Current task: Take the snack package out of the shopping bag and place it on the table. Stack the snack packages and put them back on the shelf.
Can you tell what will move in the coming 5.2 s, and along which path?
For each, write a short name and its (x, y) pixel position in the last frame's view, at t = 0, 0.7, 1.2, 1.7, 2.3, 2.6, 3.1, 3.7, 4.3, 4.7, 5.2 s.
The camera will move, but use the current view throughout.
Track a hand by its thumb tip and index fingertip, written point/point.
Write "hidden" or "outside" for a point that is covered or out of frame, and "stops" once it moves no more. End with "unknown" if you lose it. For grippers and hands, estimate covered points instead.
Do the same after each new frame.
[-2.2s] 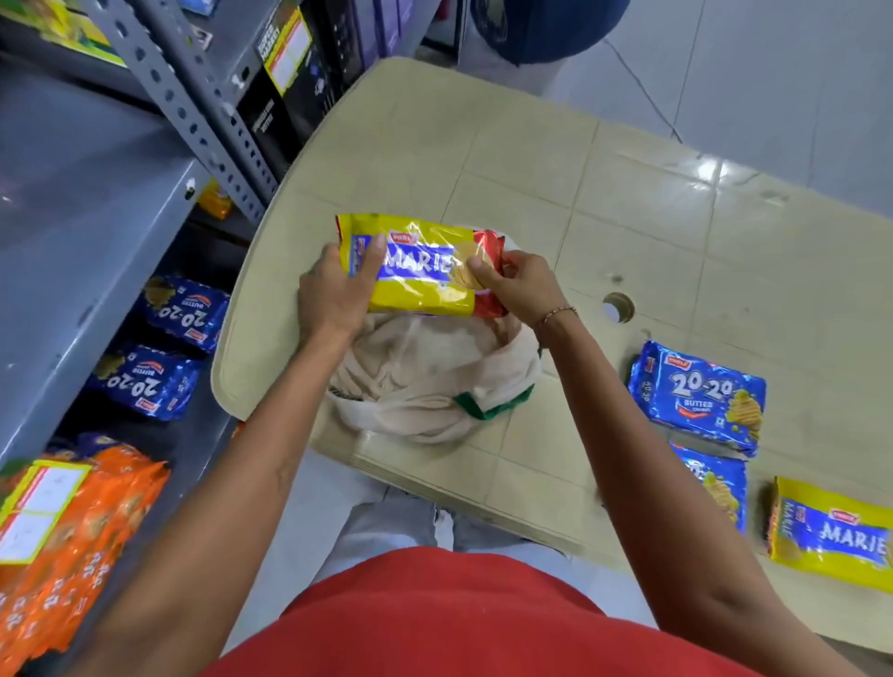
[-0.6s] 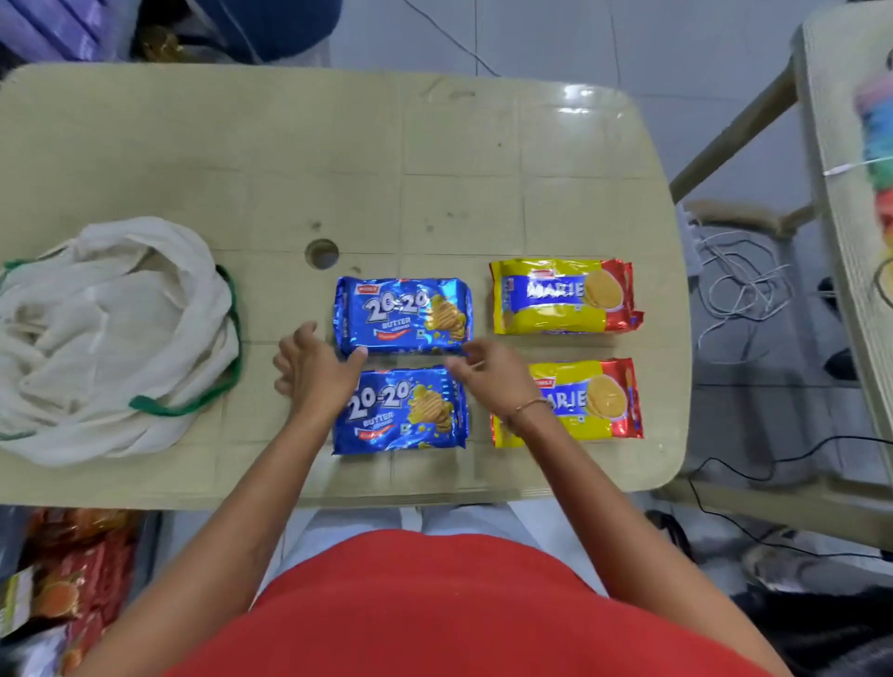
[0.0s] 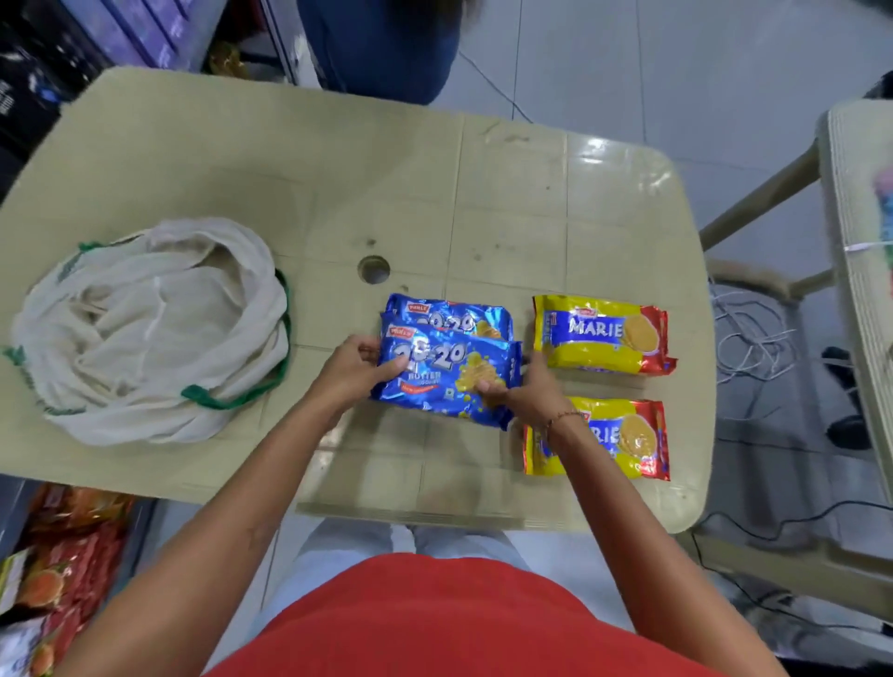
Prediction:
yellow Marie biscuit pack: (600, 438) (600, 438) (600, 438) (600, 438) (600, 438) (600, 438) (600, 438) (600, 438) (600, 438) (600, 438) (624, 404)
blue 20-20 biscuit pack: (446, 373) (451, 323) (445, 323) (82, 358) outside outside outside outside stops
blue 20-20 biscuit pack: (449, 317) (449, 317) (446, 367) (142, 404) outside outside outside outside stops
left hand: (407, 360)/(393, 353) (414, 311)/(392, 308) (410, 315)/(410, 343) (12, 377)/(83, 385) unknown
right hand: (473, 388)/(507, 365) (482, 329)/(510, 322) (480, 333)/(500, 352) (139, 332)/(197, 349) outside outside outside outside (31, 419)/(37, 418) (597, 412)/(595, 398) (672, 400)/(673, 406)

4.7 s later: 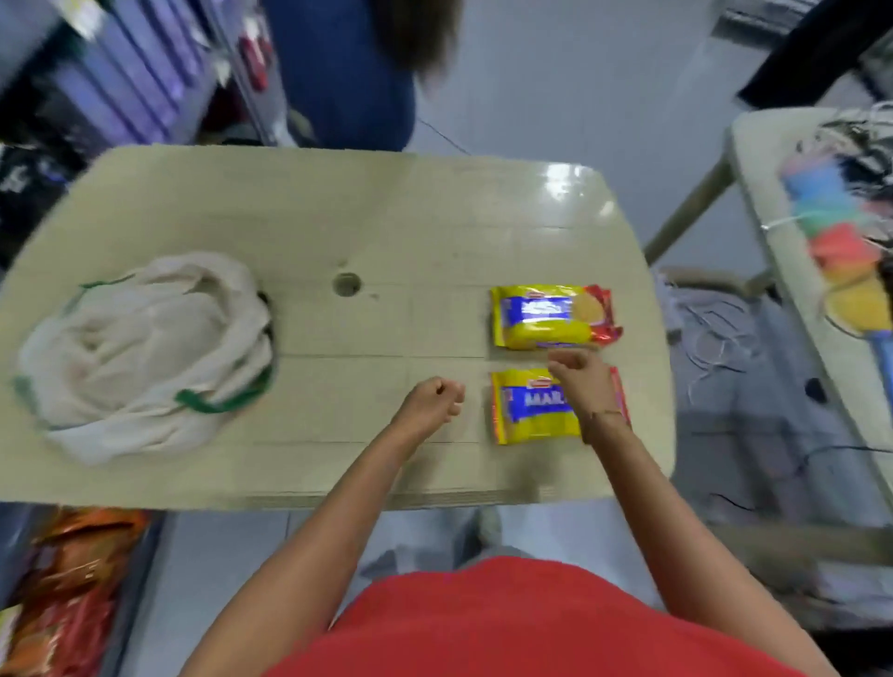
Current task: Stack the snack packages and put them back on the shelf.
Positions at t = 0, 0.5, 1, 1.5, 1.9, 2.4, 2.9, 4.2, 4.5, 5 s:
yellow Marie biscuit pack: (553, 315) (553, 315) (553, 315) (555, 339) (491, 350) (111, 471) outside outside outside outside
yellow Marie biscuit pack: (555, 403) (571, 364) (560, 293) (560, 294) (487, 302) (33, 428) outside outside outside outside
left hand: (457, 388)/(464, 400) (558, 363)/(542, 344) (542, 283)/(522, 286) (546, 287)/(540, 303) (465, 299)/(463, 317) outside outside outside outside (49, 358)/(6, 359)
right hand: (549, 371)/(548, 362) (614, 353)/(616, 359) (601, 276)/(607, 284) (606, 277)/(592, 309) (534, 281)/(524, 317) (44, 382)/(103, 407) outside outside outside (189, 314)/(230, 305)

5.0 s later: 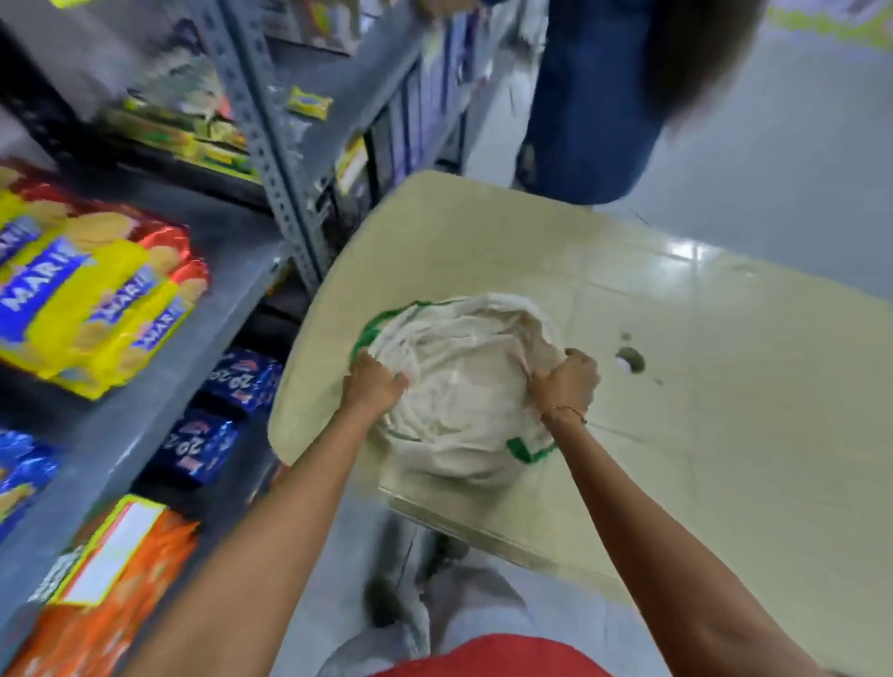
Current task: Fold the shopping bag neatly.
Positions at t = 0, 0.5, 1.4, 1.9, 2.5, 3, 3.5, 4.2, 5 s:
white cloth bag with green handles: (463, 387) (468, 387) (480, 390) (550, 357) (537, 339) (537, 354) (572, 347) (644, 246) (551, 387)
left hand: (406, 369)/(360, 355) (427, 342)/(379, 331) (440, 320)/(474, 292) (386, 289)/(382, 255) (435, 213)/(453, 207) (580, 237)/(531, 236) (447, 246)/(446, 240) (505, 97)/(500, 98) (547, 325)/(533, 303)
right hand: (534, 365)/(560, 364) (546, 377)/(556, 385) (575, 312)/(577, 303) (777, 344)/(747, 325) (664, 395)/(699, 409) (573, 307)/(596, 331) (766, 322)/(740, 305) (884, 291)/outside (575, 364)/(578, 350)

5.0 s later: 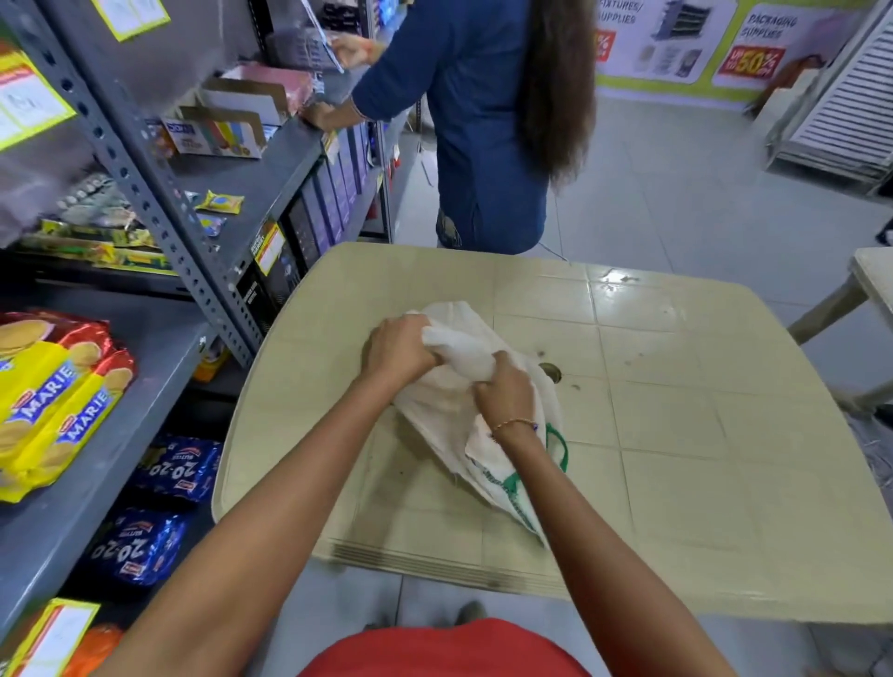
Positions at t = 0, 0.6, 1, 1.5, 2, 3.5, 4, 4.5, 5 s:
white cloth bag with green handles: (467, 405) (435, 394) (445, 395) (451, 342) (455, 334) (449, 430) (470, 358) (472, 358) (464, 381)
left hand: (445, 348)/(433, 333) (390, 443)/(370, 387) (413, 383)/(412, 395) (300, 257)/(302, 253) (330, 241)/(340, 232) (312, 471)/(307, 470) (362, 292)/(359, 281) (450, 346)/(443, 324) (380, 357)/(358, 346)
right hand: (480, 379)/(483, 367) (541, 383)/(526, 374) (536, 380)/(544, 365) (590, 355)/(590, 314) (597, 337)/(586, 331) (579, 514)/(580, 519) (597, 344)/(612, 341) (481, 360)/(490, 340) (509, 399)/(521, 372)

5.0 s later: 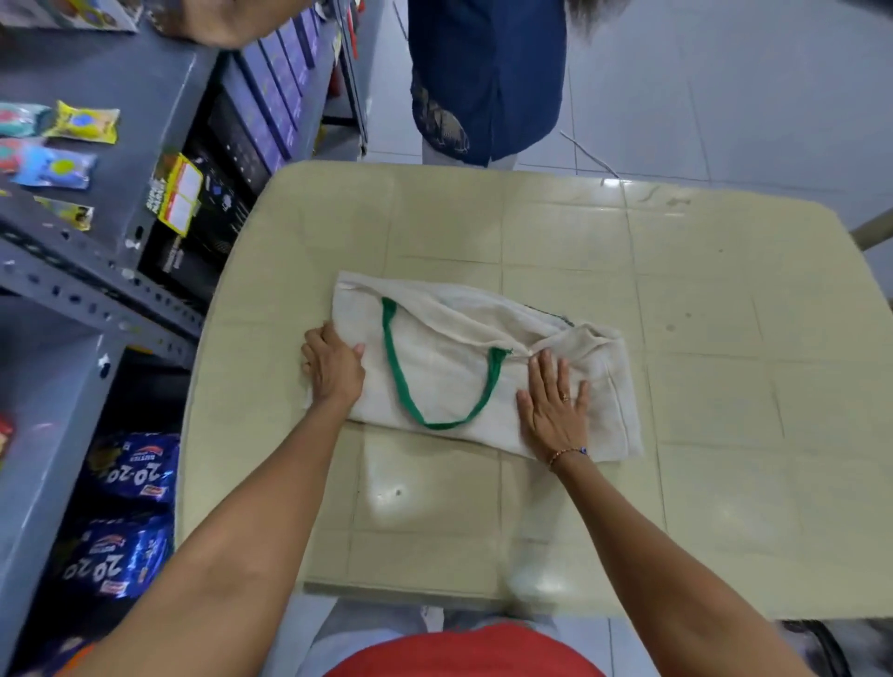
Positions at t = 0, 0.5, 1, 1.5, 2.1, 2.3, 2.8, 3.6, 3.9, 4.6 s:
white cloth bag with green handles: (467, 370) (466, 445) (509, 452) (515, 447) (513, 443) (514, 446) (529, 447) (579, 441) (576, 444) (551, 444)
left hand: (358, 343)/(328, 327) (344, 406)/(327, 392) (431, 466)/(393, 390) (462, 494)/(446, 427) (433, 512)/(460, 459) (464, 522)/(463, 461) (442, 488)/(434, 467) (623, 502)/(619, 501) (591, 469)/(559, 417) (541, 462)/(508, 416)
right hand: (524, 391)/(540, 356) (438, 453)/(424, 435) (429, 401)/(403, 411) (488, 384)/(481, 396) (449, 390)/(460, 382) (480, 374)/(493, 368) (426, 423)/(458, 395) (638, 426)/(659, 406) (559, 417)/(551, 380) (571, 441)/(590, 411)

